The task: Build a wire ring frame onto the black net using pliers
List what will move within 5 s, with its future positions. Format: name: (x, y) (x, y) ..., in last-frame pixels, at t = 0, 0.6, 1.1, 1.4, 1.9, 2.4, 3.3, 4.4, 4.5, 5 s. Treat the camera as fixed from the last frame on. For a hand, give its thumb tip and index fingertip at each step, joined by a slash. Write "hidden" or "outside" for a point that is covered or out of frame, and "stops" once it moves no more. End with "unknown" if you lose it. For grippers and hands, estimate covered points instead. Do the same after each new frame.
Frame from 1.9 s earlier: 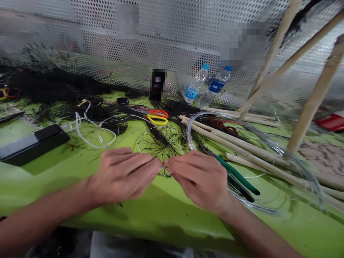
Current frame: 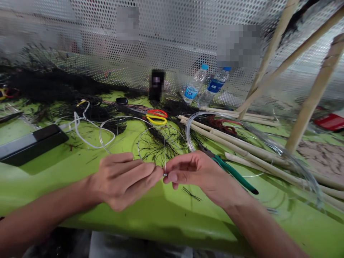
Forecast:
left hand: (154, 173)/(158, 170) (156, 165)/(156, 164) (154, 164)/(154, 166) (153, 166)/(157, 168) (158, 170)/(159, 170) (153, 173)/(157, 170) (157, 167)/(157, 167) (159, 170)/(158, 172) (160, 170)/(160, 169) (152, 171)/(156, 171)
right hand: (163, 178)/(162, 175) (170, 171)/(162, 173) (160, 173)/(163, 173) (159, 174)/(162, 178) (169, 174)/(169, 179) (164, 170)/(166, 187) (171, 179)/(163, 173) (170, 174)/(171, 180) (170, 178)/(167, 177) (163, 180)/(160, 179)

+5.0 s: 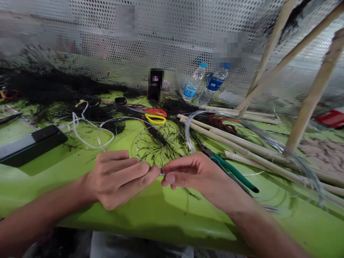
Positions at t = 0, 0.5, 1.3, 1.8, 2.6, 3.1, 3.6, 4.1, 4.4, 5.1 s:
right hand: (160, 179)/(158, 178) (169, 171)/(161, 175) (158, 179)/(168, 187) (166, 177)/(166, 177) (163, 175)/(162, 172) (171, 179)/(161, 178) (158, 181)/(165, 186) (165, 176)/(164, 180) (163, 170)/(156, 185) (158, 175)/(160, 178)

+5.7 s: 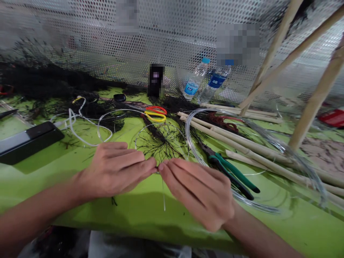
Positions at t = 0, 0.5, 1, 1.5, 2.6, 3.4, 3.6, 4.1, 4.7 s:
silver wire ring: (131, 139) (134, 144) (135, 143) (136, 144) (131, 141) (135, 143) (138, 145) (136, 143) (134, 142)
left hand: (152, 164)/(149, 164) (151, 169)/(154, 167) (152, 171)/(155, 169) (154, 167)/(153, 167) (152, 165)/(150, 167) (153, 172)/(153, 171) (155, 173)/(153, 173) (151, 169)/(156, 167) (152, 166)/(154, 165)
right hand: (166, 174)/(158, 174) (159, 173)/(164, 185) (157, 179)/(165, 185) (165, 173)/(167, 177) (172, 173)/(160, 174) (159, 178)/(163, 183) (164, 180)/(166, 184) (162, 173)/(159, 186) (166, 169)/(161, 171)

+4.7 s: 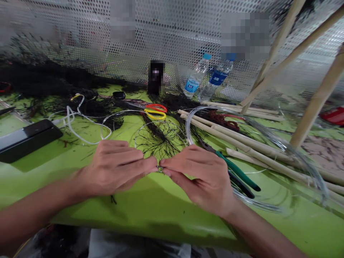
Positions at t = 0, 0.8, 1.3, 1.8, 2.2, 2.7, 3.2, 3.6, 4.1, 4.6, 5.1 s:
silver wire ring: (133, 139) (137, 145) (136, 142) (135, 140) (136, 142) (136, 144) (136, 143) (138, 144) (133, 141) (133, 140) (137, 142)
left hand: (151, 164)/(153, 163) (152, 174)/(156, 173) (155, 165)/(154, 165) (152, 166)/(154, 167) (154, 167)/(153, 167) (154, 163)/(153, 165) (155, 168)/(150, 171) (157, 166)/(154, 167) (150, 170)/(154, 166) (153, 163)/(152, 163) (151, 168)/(156, 165)
right hand: (165, 167)/(160, 169) (160, 190)/(167, 188) (165, 168)/(168, 174) (159, 171)/(160, 173) (165, 168)/(159, 171) (169, 164)/(162, 168) (160, 179)/(165, 180) (164, 173)/(165, 172) (163, 176)/(159, 172) (168, 166)/(160, 168) (162, 169)/(165, 183)

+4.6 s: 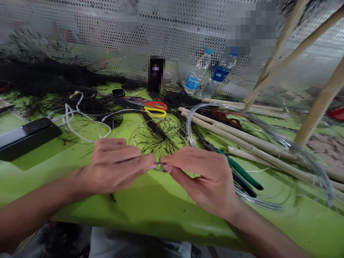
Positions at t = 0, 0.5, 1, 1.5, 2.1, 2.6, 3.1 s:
silver wire ring: (132, 138) (136, 140) (138, 142) (134, 139) (132, 140) (134, 141) (135, 142)
left hand: (152, 161)/(151, 162) (150, 167)/(155, 164) (158, 166)/(156, 167) (151, 166)/(155, 164) (154, 159)/(152, 159) (150, 167)/(154, 167) (155, 170)/(153, 172)
right hand: (167, 165)/(159, 167) (161, 168)/(164, 182) (167, 172)/(167, 173) (162, 168)/(159, 175) (170, 165)/(160, 165) (162, 177)/(168, 184) (164, 173)/(169, 181)

